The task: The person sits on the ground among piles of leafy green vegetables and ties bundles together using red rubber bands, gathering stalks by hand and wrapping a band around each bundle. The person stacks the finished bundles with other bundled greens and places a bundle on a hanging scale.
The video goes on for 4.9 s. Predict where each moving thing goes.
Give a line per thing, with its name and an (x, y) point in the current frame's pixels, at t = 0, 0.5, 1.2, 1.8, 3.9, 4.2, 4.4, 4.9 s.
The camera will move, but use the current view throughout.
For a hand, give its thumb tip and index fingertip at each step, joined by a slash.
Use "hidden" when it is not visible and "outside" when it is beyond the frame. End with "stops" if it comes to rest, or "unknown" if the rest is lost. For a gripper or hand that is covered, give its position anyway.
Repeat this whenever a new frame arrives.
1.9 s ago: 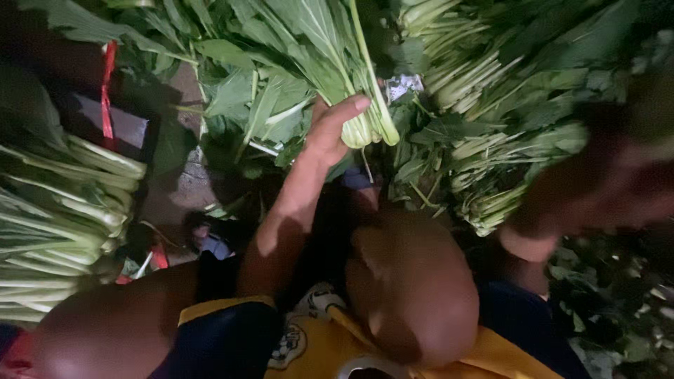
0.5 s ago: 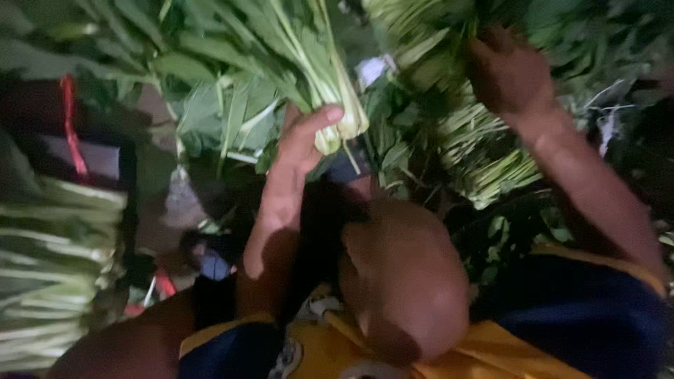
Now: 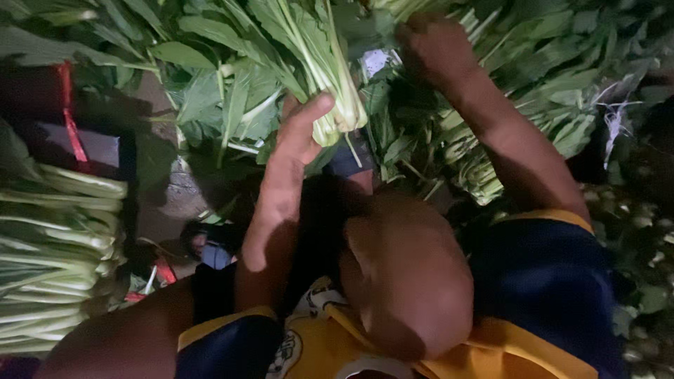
bunch of leafy greens: (311, 63) (306, 60) (319, 30) outside (60, 143) outside outside (18, 159)
left hand: (328, 95)/(330, 66) (306, 96)/(350, 51) (369, 87)/(341, 53) outside outside outside outside (48, 313)/(34, 309)
right hand: (410, 46)/(405, 30) (605, 98)/(635, 86) (329, 61)/(329, 30) outside (1, 150)/outside outside outside outside

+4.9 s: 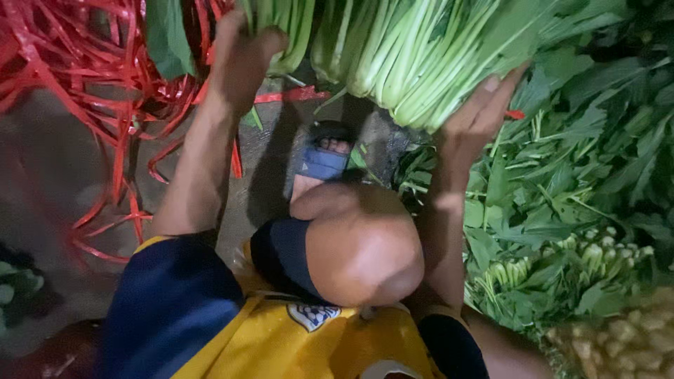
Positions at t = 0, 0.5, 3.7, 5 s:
left hand: (285, 37)/(286, 16) (381, 88)/(350, 27) (451, 188)/(511, 160) (440, 309)/(463, 307)
right hand: (489, 79)/(526, 57) (486, 81)/(525, 61) (491, 277)/(498, 275) outside

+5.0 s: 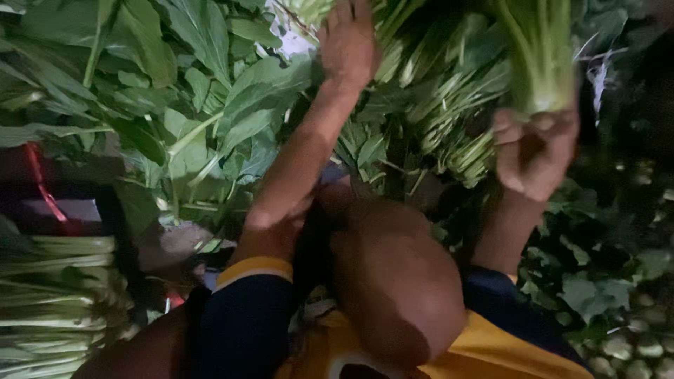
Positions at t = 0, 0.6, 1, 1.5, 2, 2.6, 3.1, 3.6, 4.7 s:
bunch of leafy greens: (395, 21) (328, 45) (231, 57) (158, 93) (195, 79) (219, 83) (168, 121) (168, 118) (207, 103)
left hand: (375, 28)/outside (327, 82)/(327, 85) (284, 119)/(285, 86) (203, 135)/(223, 91) (224, 95)/(243, 86) (250, 124)/(260, 96) (172, 145)/(207, 110) (187, 150)/(221, 98) (221, 141)/(229, 99)
right hand: (561, 120)/(553, 88) (388, 69)/(359, 68) (322, 103)/(343, 79) unknown

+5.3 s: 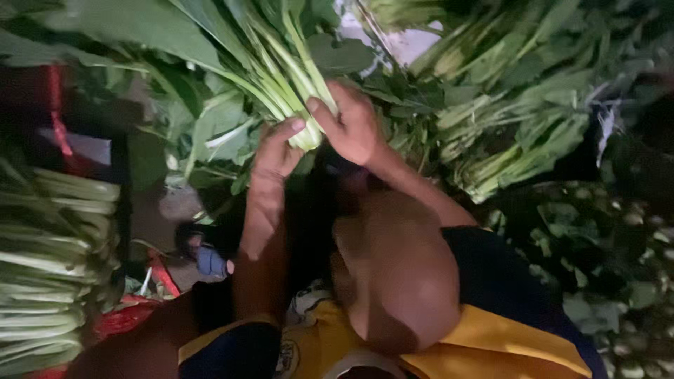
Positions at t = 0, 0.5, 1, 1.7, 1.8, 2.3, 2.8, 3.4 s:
bunch of leafy greens: (269, 63) (275, 59) (266, 68) (198, 84) (227, 63) (253, 65) (260, 56) (300, 34)
left hand: (300, 117)/(303, 91) (299, 116)/(316, 86) (291, 110)/(307, 62) (240, 138)/(252, 55) (250, 105)/(271, 53) (253, 105)/(287, 66) (253, 99)/(282, 71) (309, 109)/(283, 60)
right hand: (313, 102)/(317, 81) (422, 53)/(429, 36) (374, 51)/(381, 22) outside outside (597, 108)/(568, 102) (315, 82)/(305, 61) (286, 67)/(288, 35)

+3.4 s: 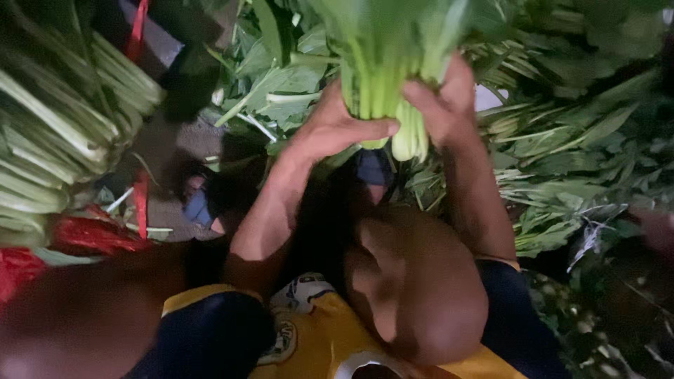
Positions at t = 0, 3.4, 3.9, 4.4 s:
bunch of leafy greens: (390, 58) outside stops
left hand: (393, 130)/(387, 77) (204, 140)/(204, 132) (43, 130)/(20, 88) outside

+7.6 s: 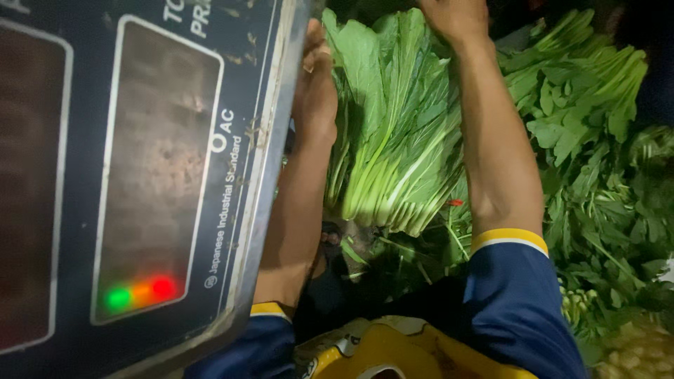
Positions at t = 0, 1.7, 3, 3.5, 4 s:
bunch of leafy greens: (405, 132) (447, 203) hidden (404, 198) (416, 197)
left hand: (327, 43)/(313, 21) (490, 219)/(485, 176) unknown

